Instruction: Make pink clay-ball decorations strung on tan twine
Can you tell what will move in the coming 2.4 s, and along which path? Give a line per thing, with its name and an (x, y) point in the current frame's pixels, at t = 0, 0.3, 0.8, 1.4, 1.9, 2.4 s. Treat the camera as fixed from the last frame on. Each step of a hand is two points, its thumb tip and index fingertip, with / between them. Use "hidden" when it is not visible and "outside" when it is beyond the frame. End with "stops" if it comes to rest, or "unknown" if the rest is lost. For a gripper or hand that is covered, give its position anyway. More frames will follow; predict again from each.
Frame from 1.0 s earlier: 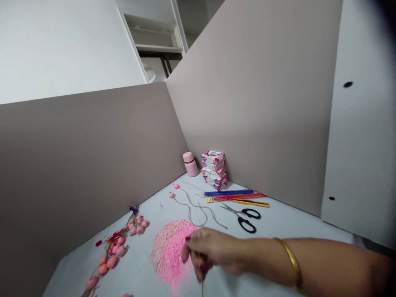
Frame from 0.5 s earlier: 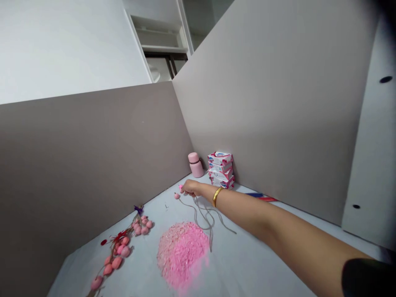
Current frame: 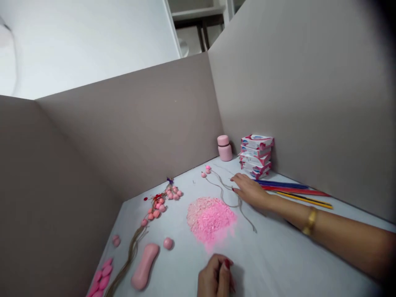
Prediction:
bundle of tan twine strands: (128, 261) (128, 261) (128, 263) (115, 263) (121, 261) (107, 270)
single tan twine strand: hidden hidden hidden (128, 240) (136, 244) (134, 252)
left hand: (221, 255)/(226, 263) (156, 250)/(158, 253) (123, 273)/(126, 272) (120, 265)/(117, 262) (124, 265)/(121, 260) (105, 280)/(106, 273)
right hand: (233, 190)/(230, 185) (238, 236)/(230, 234) (202, 269)/(195, 271) (117, 259)/(119, 262) (124, 252)/(125, 256) (144, 252)/(149, 247)

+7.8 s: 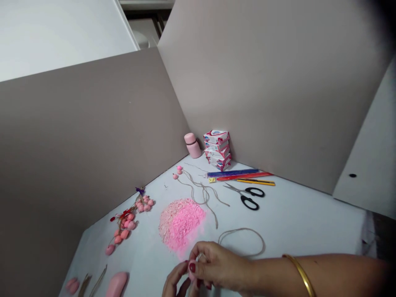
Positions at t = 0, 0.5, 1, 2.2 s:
single tan twine strand: (244, 230) (244, 239) (182, 289) (213, 257)
pale pink clay ball: (192, 273) outside outside hidden
right hand: (188, 275)/(191, 267) (204, 280)/(194, 289) (223, 260)/(218, 257) (197, 231)/(190, 256)

